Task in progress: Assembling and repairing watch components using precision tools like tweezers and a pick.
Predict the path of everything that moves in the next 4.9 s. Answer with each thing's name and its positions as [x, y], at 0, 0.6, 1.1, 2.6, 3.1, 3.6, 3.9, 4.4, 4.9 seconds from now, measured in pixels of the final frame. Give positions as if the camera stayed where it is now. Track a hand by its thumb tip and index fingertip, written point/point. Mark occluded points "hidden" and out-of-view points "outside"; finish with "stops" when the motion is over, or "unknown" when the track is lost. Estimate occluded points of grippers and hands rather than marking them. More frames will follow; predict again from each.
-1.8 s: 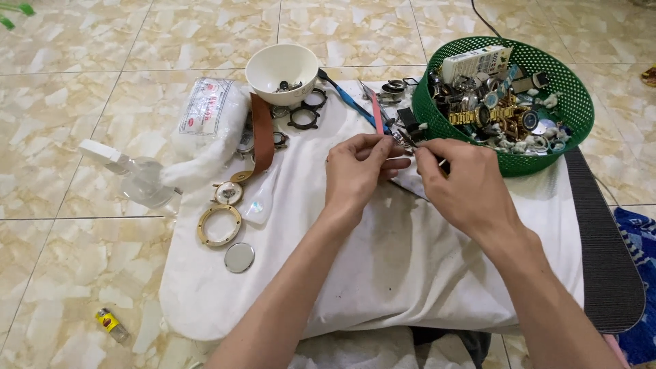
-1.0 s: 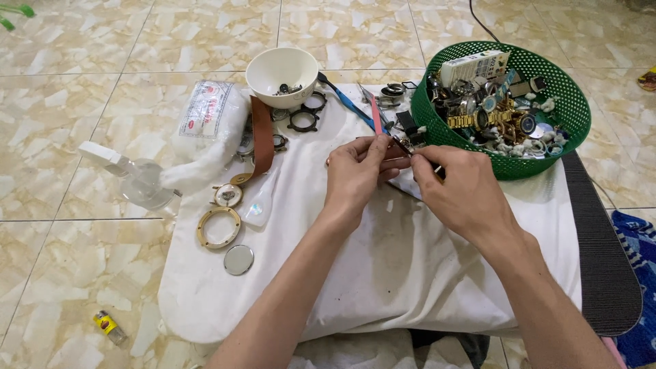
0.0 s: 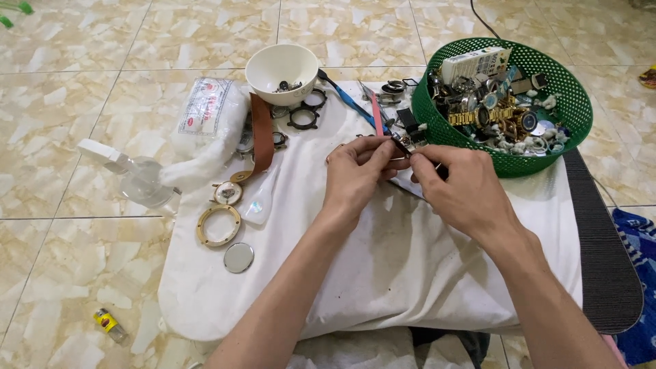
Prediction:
tiny watch movement: [393, 142] [382, 142] [373, 142] [375, 144] [375, 146] [375, 146] [375, 148] [376, 147] [373, 152]
left hand: [391, 144]/[393, 141] [374, 143]/[380, 141] [376, 144]/[380, 153] [353, 108]/[363, 107] [362, 113]/[368, 108] [346, 114]/[354, 111] [348, 118]/[350, 112] [347, 124]/[349, 115] [343, 124]/[347, 119]
right hand: [423, 156]/[407, 157] [423, 158]/[425, 148] [384, 152]/[375, 140] [382, 149]/[377, 144] [384, 150]/[378, 144] [384, 152]/[378, 147] [385, 150]/[377, 145] [383, 150]/[378, 145] [379, 155]/[373, 151]

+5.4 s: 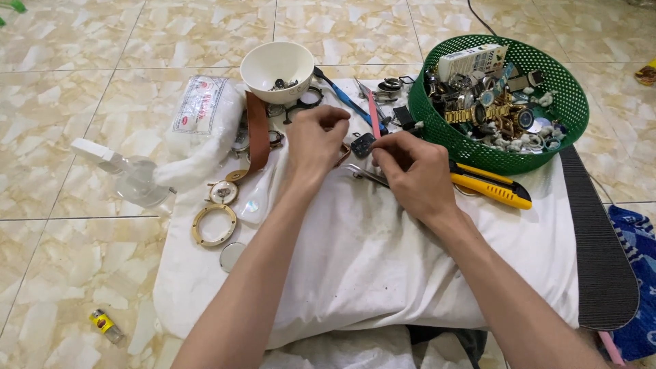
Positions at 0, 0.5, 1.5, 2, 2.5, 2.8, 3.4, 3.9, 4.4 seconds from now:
left hand: [342, 123]/[347, 115] [342, 120]/[346, 110] [380, 144]/[384, 140] [376, 149]/[380, 137] [378, 149]/[378, 132] [377, 149]/[381, 134] [371, 156]/[377, 129] [370, 152]/[369, 139] [368, 150]/[359, 150]

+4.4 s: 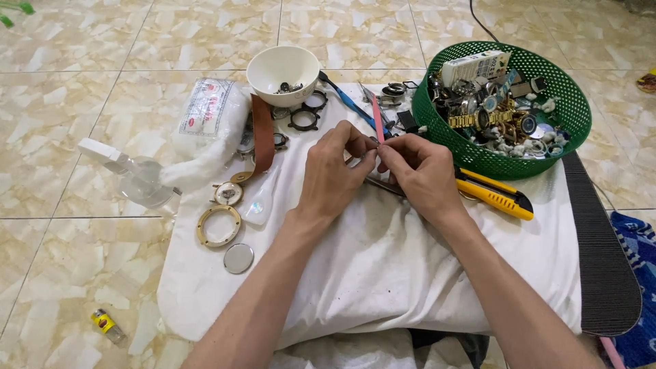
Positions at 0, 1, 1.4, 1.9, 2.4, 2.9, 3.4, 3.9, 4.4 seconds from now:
left hand: [372, 152]/[363, 152] [378, 153]/[375, 152] [377, 155]/[378, 154] [377, 158]/[366, 160] [376, 159]/[365, 164] [372, 156]/[361, 160] [376, 158]/[364, 160] [368, 157]/[369, 151] [368, 159]/[367, 151]

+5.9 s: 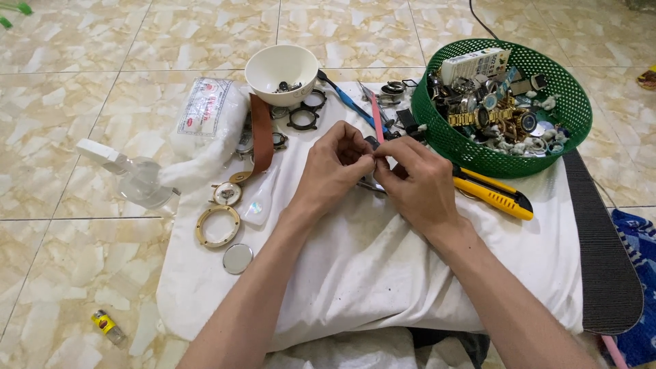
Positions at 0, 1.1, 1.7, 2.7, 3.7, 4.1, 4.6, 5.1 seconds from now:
silver metal tweezers: [372, 188] [372, 188] [372, 188] [372, 188] [383, 159] [383, 160] [395, 147] [390, 142]
left hand: [370, 161]/[365, 150] [376, 151]/[379, 143] [377, 154]/[377, 142] [332, 118]/[336, 125] [343, 128]/[335, 135] [347, 134]/[337, 139] [345, 132]/[348, 127] [360, 148]/[363, 139]
right hand: [380, 155]/[373, 154] [389, 155]/[384, 147] [386, 156]/[381, 145] [366, 172]/[369, 163] [386, 163]/[384, 153] [386, 164]/[381, 156] [397, 151]/[395, 140] [363, 153]/[367, 148]

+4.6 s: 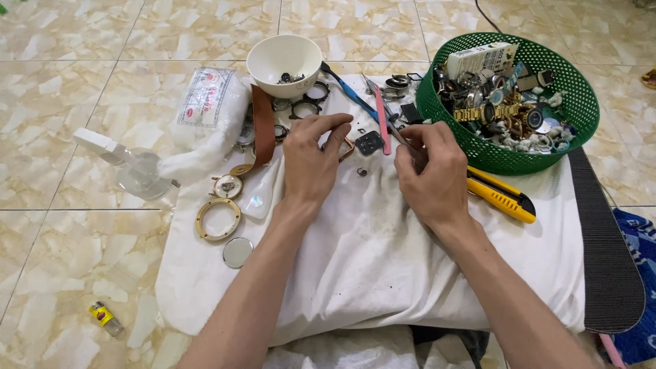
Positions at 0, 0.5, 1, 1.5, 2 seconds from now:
silver metal tweezers: [404, 141] [399, 136] [397, 131] [398, 126] [400, 126]
left hand: [349, 126]/[352, 121] [364, 142]/[368, 133] [369, 145]/[367, 138] [371, 147]/[374, 142] [370, 149]/[371, 146]
right hand: [403, 146]/[401, 135] [368, 148]/[371, 143] [372, 148]/[372, 144] [375, 149]/[378, 149] [377, 150]/[382, 149]

